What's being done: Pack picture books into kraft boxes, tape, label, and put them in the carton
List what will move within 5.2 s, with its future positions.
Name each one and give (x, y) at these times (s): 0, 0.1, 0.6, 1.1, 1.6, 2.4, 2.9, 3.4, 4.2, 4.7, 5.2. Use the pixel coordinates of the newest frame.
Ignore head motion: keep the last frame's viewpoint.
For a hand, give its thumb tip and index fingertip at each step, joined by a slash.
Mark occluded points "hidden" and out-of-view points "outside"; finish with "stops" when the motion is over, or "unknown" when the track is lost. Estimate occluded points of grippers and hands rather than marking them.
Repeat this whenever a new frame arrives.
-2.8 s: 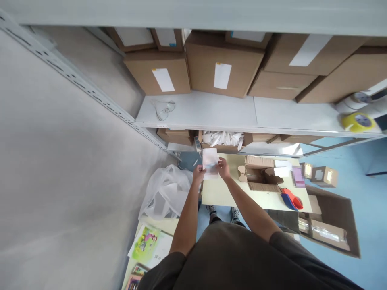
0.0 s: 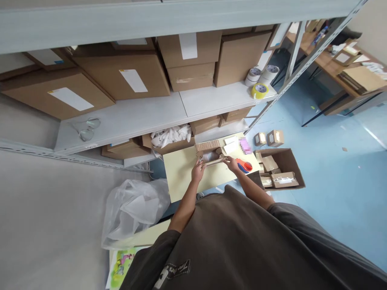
small kraft box: (210, 154) (210, 153) (209, 154) (209, 158) (208, 158) (213, 162) (216, 164) (215, 167) (216, 167) stops
orange and blue tape dispenser: (244, 166) (244, 166) (244, 166) (244, 166) (244, 166) (242, 164) (231, 159) (221, 164) (221, 163) (228, 160) (227, 160)
left hand: (205, 166)/(205, 163) (203, 165)/(202, 161) (199, 154)/(196, 147) (197, 158)/(198, 156) (198, 158)/(197, 158) unknown
right hand: (222, 160)/(224, 159) (222, 159)/(223, 158) (221, 158)/(224, 156) (221, 158)/(221, 159) (228, 157)/(230, 152) (241, 170)/(240, 167) (235, 164)/(233, 159) (221, 165)/(224, 164) (221, 163)/(226, 163) (226, 162)/(232, 160) (225, 161)/(231, 160)

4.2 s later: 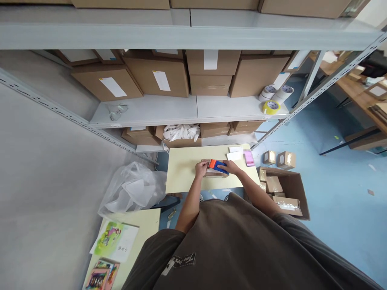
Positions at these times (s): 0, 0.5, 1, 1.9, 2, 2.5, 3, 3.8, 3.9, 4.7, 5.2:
small kraft box: (213, 169) (214, 168) (215, 168) (217, 167) (218, 167) (207, 167) (197, 167) (224, 168) (229, 167) (210, 167) (216, 167)
orange and blue tape dispenser: (218, 167) (226, 165) (225, 165) (236, 165) (250, 166) (236, 166) (208, 166) (240, 168) (253, 170) (214, 167) (220, 165)
left hand: (207, 163)/(209, 164) (193, 163)/(194, 165) unknown
right hand: (218, 166)/(223, 168) (224, 167)/(230, 167) (222, 166)/(229, 166) (233, 166)/(238, 165) (245, 166)/(250, 166) (232, 166)/(239, 168) (205, 166)/(214, 166) (236, 167)/(243, 169) (250, 170)/(257, 172) (212, 166)/(219, 167) (217, 165)/(224, 164)

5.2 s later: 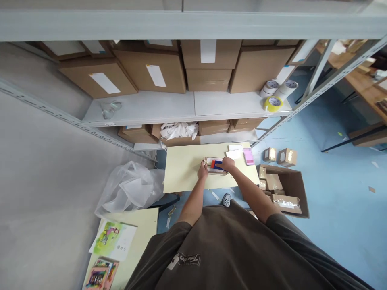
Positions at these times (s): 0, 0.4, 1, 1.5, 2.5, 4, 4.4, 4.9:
small kraft box: (215, 167) (219, 165) (205, 162) (206, 166) (211, 166) (209, 158) stops
orange and blue tape dispenser: (219, 165) (247, 166) (216, 159) (211, 161) (236, 169) stops
left hand: (206, 164)/(204, 160) (210, 163)/(207, 160) (193, 160)/(195, 160) (202, 156)/(202, 160) (207, 161)/(204, 163) (205, 166)/(201, 160) (225, 153)/(224, 149) (228, 153)/(227, 152)
right hand: (215, 165)/(222, 163) (243, 166)/(250, 165) (213, 160)/(221, 158) (208, 162)/(214, 157) (235, 173)/(235, 172) (218, 166)/(220, 160) (239, 157)/(240, 151) (237, 157)/(237, 154)

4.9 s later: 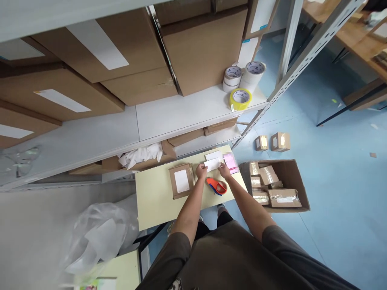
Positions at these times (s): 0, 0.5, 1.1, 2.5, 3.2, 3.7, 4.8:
white shipping label: (212, 164) (211, 160) (186, 168) (148, 194) (151, 199) (180, 215) (107, 211)
strip of white labels: (213, 156) (219, 156) (205, 164) stops
left hand: (207, 167)/(206, 166) (205, 161)/(205, 165) (180, 167)/(179, 171) (156, 201)/(160, 196) (160, 205)/(162, 197) (182, 209)/(184, 203) (102, 213)/(112, 208)
right hand: (218, 168)/(218, 163) (222, 165)/(223, 157) (201, 164)/(203, 163) (155, 196)/(164, 197) (164, 213)/(170, 211) (186, 214)/(188, 211) (145, 172)/(151, 173)

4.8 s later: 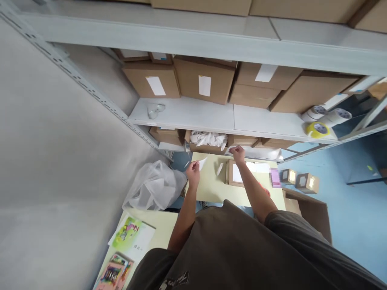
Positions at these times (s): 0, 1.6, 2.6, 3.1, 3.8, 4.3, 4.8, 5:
small kraft box: (236, 173) (236, 173) (236, 173) (236, 173) (231, 171) (224, 168) (220, 165) (233, 164)
white shipping label: (201, 164) (211, 151) (241, 176) (238, 174) (238, 173) (223, 168) hidden hidden
left hand: (198, 163)/(199, 163) (211, 157)/(212, 157) (238, 179)/(238, 182) (236, 179)/(233, 180) (239, 179)/(236, 170) (224, 174)/(221, 169) (222, 176)/(220, 169) (236, 174)/(234, 165)
right hand: (229, 149)/(232, 152) (224, 148)/(223, 153) (245, 182)/(246, 177) (243, 182)/(247, 178) (244, 192)/(243, 183) (240, 181)/(241, 177) (233, 178)/(232, 173) (249, 179)/(249, 175)

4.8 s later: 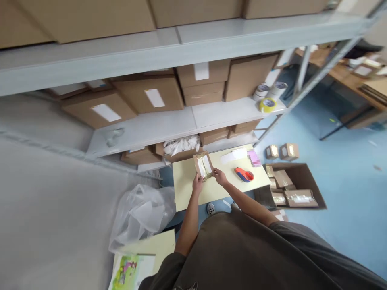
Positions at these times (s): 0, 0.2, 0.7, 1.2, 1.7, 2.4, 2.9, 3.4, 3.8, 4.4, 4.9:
small kraft box: (204, 165) (215, 159) (279, 172) (299, 170) (294, 174) stops
orange and blue tape dispenser: (244, 174) (244, 174) (244, 174) (244, 174) (244, 174) (244, 174) (244, 174) (244, 172) (243, 172) (249, 161) (240, 159)
left hand: (203, 175)/(200, 169) (214, 168)/(211, 161) (288, 173)/(288, 166) (327, 164)/(323, 157) (315, 158)/(312, 152) (249, 148)/(247, 143) (226, 157)/(224, 154) (235, 177)/(233, 174) (238, 180)/(236, 177) (237, 155)/(236, 151) (226, 148)/(229, 150)
right hand: (213, 174)/(211, 169) (226, 169)/(226, 165) (302, 186)/(303, 184) (344, 181)/(341, 180) (342, 175)/(341, 171) (267, 150)/(266, 144) (246, 161)/(245, 153) (245, 177)/(243, 173) (243, 177)/(243, 173) (249, 169)/(250, 162) (240, 164)/(241, 159)

